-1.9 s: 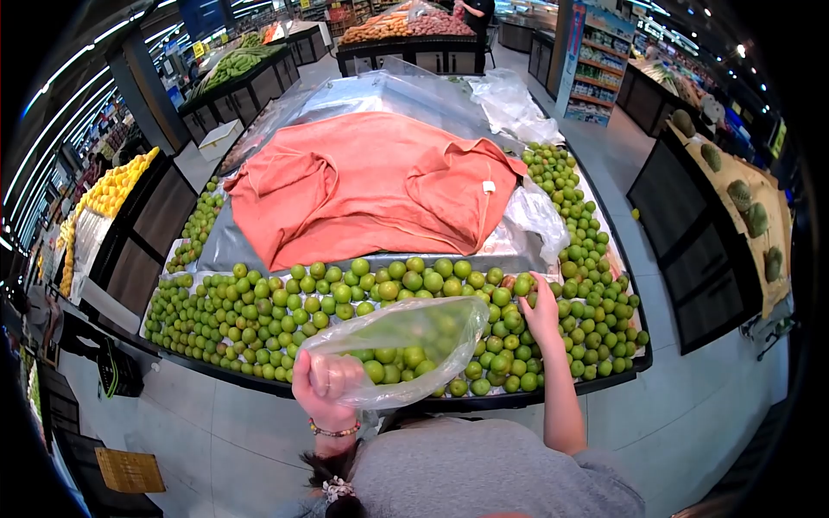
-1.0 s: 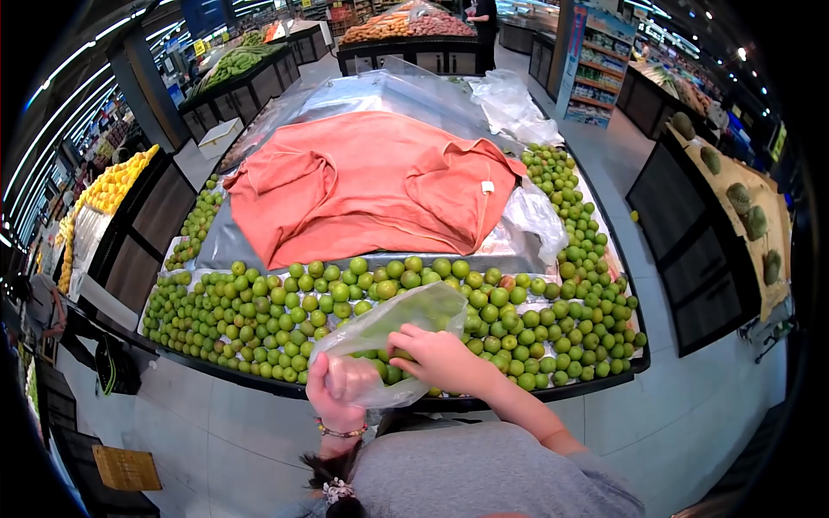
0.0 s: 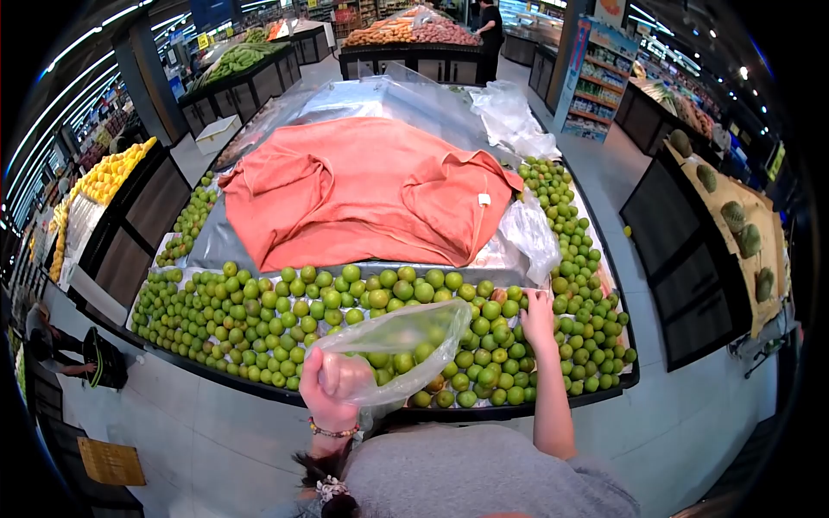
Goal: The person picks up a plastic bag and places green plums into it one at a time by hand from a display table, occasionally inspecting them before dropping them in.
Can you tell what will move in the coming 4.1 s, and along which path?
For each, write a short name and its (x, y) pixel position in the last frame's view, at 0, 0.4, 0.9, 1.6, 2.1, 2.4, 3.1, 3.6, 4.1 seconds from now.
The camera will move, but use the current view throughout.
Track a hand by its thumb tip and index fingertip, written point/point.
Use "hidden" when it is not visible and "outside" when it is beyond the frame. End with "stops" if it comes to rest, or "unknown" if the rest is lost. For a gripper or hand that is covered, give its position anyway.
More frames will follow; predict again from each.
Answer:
clear plastic bag: (395, 352) (392, 349) (390, 357) (388, 368) (387, 369) (387, 373) (311, 354) (224, 386) (165, 385)
green plum: hidden hidden (531, 301) (390, 347) hidden hidden hidden hidden hidden
right hand: (522, 312)/(527, 292) (520, 308)/(526, 291) (526, 308)/(535, 291) (385, 356)/(378, 349) (401, 355)/(403, 371) (389, 363)/(383, 367) (406, 320)/(412, 292) (317, 311)/(308, 303) (321, 322)/(315, 296)

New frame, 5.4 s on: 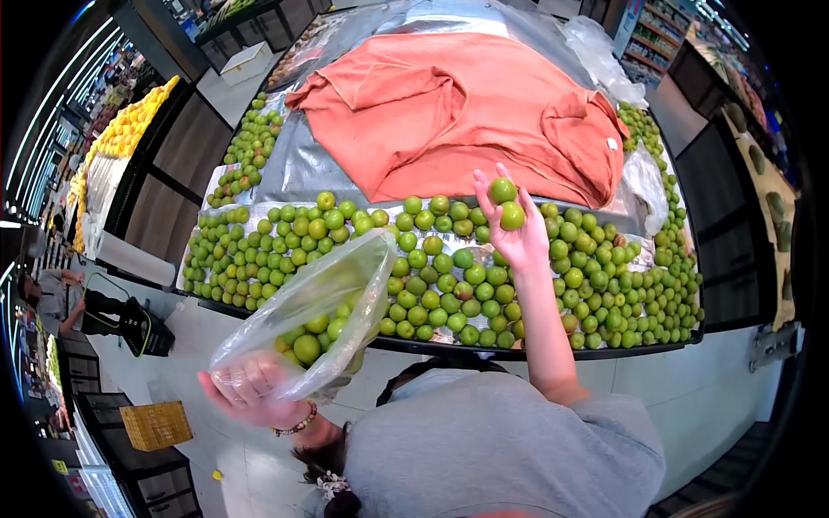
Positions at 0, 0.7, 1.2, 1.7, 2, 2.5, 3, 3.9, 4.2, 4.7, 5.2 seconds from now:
clear plastic bag: (315, 320) (359, 343) (338, 377) (248, 390) (196, 400) (183, 367) (205, 308) (184, 253) (185, 243) stops
green plum: (503, 192) (449, 240) hidden hidden hidden hidden hidden hidden hidden hidden hidden
green plum: (512, 216) (469, 266) hidden hidden hidden hidden hidden hidden hidden hidden hidden
green plum: (326, 201) (326, 201) (326, 201) (326, 201) (326, 201) (326, 201) (326, 201) (326, 201) (317, 202) (302, 205) (200, 244)
left hand: (199, 372)/(234, 402) (249, 401)/(290, 430) (251, 432)/(292, 458) (184, 419)/(213, 443) (159, 419)/(183, 441) (138, 399)/(159, 418) (129, 335)/(146, 354) (123, 259)/(134, 281) (128, 247)/(137, 267) (138, 240)/(146, 264) (145, 241)/(152, 266)
right hand: (523, 188)/(501, 166) (473, 233)/(424, 248) (364, 389)/(328, 371) (272, 347)/(257, 337) (295, 269)/(288, 252) (296, 245)/(294, 218) (305, 249)/(301, 219) (311, 228)/(318, 216) (306, 217)/(302, 204) (296, 212)/(294, 197) (190, 253)/(195, 235)

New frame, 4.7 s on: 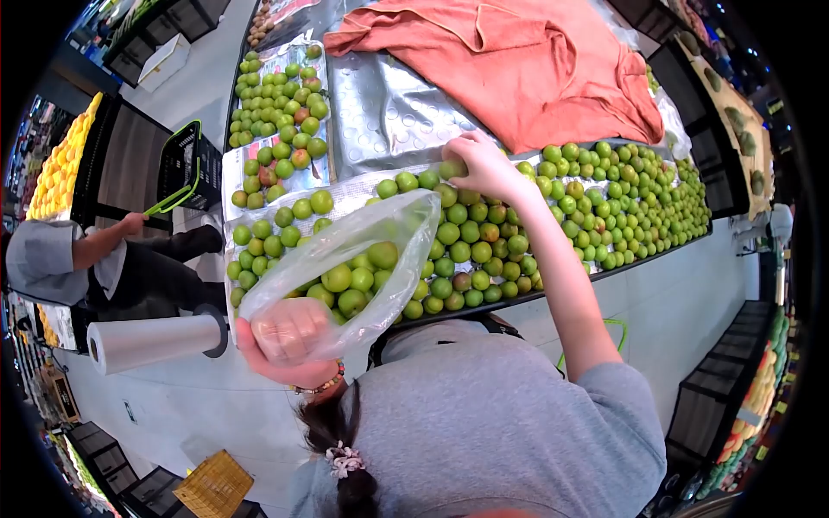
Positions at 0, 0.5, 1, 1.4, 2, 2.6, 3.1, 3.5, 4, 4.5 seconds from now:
clear plastic bag: (350, 273) (358, 280) (385, 289) (399, 291) (379, 299) (371, 298) (427, 253) (457, 257) (466, 250) (471, 250)
green plum: (452, 168) (405, 263) hidden hidden hidden hidden hidden hidden hidden hidden
green plum: hidden (496, 168) (496, 168) (510, 153) (448, 224) hidden hidden hidden hidden hidden
green plum: hidden hidden hidden hidden hidden hidden hidden hidden (586, 165) (590, 199)
left hand: (232, 320)/(271, 356) (262, 313)/(295, 353) (266, 312)/(299, 354) (281, 307)/(311, 351) (271, 318)/(310, 362) (209, 364)/(251, 389) (296, 289)/(328, 335) (351, 274)/(377, 324) (367, 268)/(394, 316) (377, 278)/(407, 319)
right hand: (457, 178)/(451, 159) (397, 288)/(383, 250) (504, 166)/(504, 142) (501, 164)/(505, 142) (432, 246)/(431, 216) (495, 212)/(484, 262) (504, 202)/(487, 222) (573, 179)/(574, 159) (576, 172)/(587, 159) (583, 217)/(578, 193)

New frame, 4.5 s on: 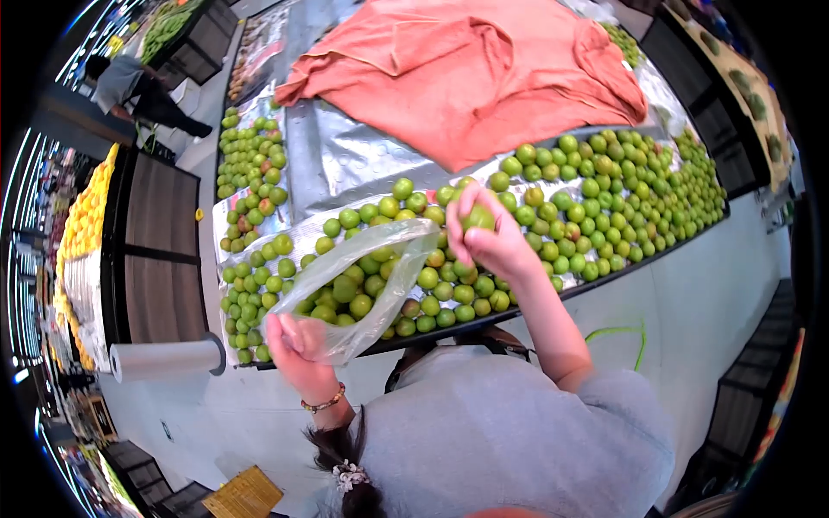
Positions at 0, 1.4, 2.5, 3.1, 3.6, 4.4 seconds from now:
clear plastic bag: (356, 287) (363, 280) (299, 325) (271, 335) (268, 334) (252, 341)
green plum: (499, 181) (527, 164) hidden hidden hidden hidden
green plum: hidden hidden (239, 275) (267, 256) (201, 276) hidden
left hand: (265, 316)/(291, 349) (283, 319)/(305, 348) (283, 326)/(304, 353) (276, 328)/(293, 354) (261, 324)/(279, 347) (250, 342)/(271, 368)
right hand: (466, 241)/(462, 214) (524, 173)/(533, 154) (262, 266)/(243, 259) (276, 260)/(256, 252) (206, 279)/(204, 248) (264, 281)/(250, 273)

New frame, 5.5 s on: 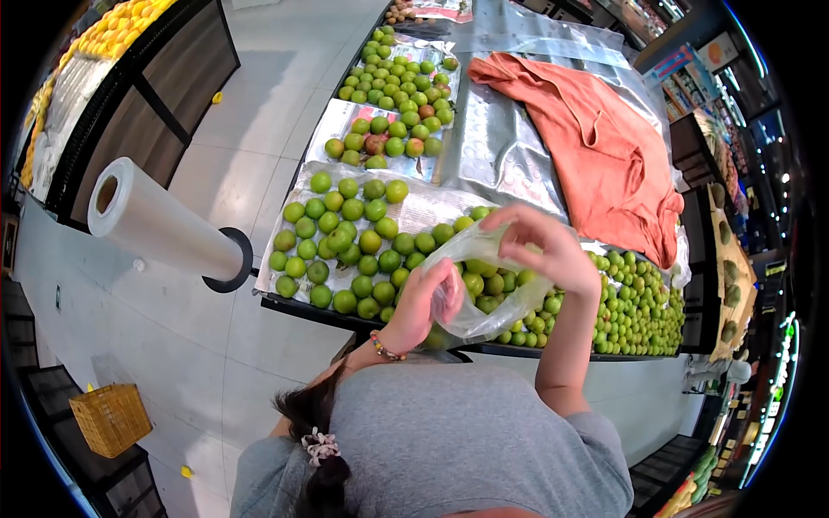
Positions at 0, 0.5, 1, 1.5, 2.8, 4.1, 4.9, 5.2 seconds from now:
clear plastic bag: (482, 285) (467, 293) (483, 290) (497, 276) (649, 403) (457, 277) (464, 241) (453, 250)
green plum: hidden (392, 147) (483, 178) hidden hidden hidden hidden hidden
left hand: (445, 259)/(448, 300) (441, 268)/(444, 306) (442, 259)/(448, 296) (442, 256)/(447, 295) (631, 413)/(601, 445) (480, 334)/(465, 352) (448, 388)/(490, 321) (378, 421)/(426, 357)
right hand: (501, 246)/(489, 224) (398, 160)/(384, 138) (479, 198)/(474, 164) (546, 259)/(565, 236) (670, 409)/(653, 409) (507, 255)/(503, 256) (613, 178)/(593, 188) (653, 211)/(631, 225)

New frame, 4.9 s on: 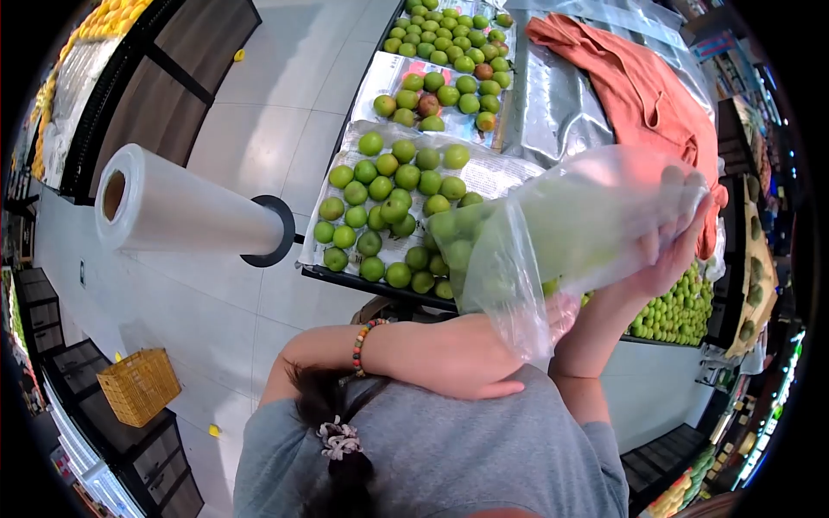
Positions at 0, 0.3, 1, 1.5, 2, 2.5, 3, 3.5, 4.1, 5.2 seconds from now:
clear plastic bag: (557, 240) (550, 253) (600, 287) (546, 253) (314, 214) (380, 206) (394, 232) (380, 217) (308, 210) (373, 213)
green plum: hidden hidden hidden hidden (482, 186) (442, 236) hidden hidden hidden hidden
left hand: (522, 391)/(571, 325) (457, 431)/(508, 363) (649, 261)/(647, 214) (404, 117)/(396, 290) (155, 219)/(201, 295) (255, 183)/(285, 245) (286, 155)/(300, 236) (208, 191)/(237, 264) (140, 235)/(181, 288) (212, 196)/(248, 265)
right hand: (708, 201)/(694, 212) (737, 246)/(717, 256) (788, 274)/(773, 293) (522, 149)/(512, 127) (473, 196)/(483, 175) (439, 267)/(443, 203) (455, 282)/(461, 241) (527, 197)/(526, 174) (420, 194)/(422, 163) (520, 177)/(516, 167)

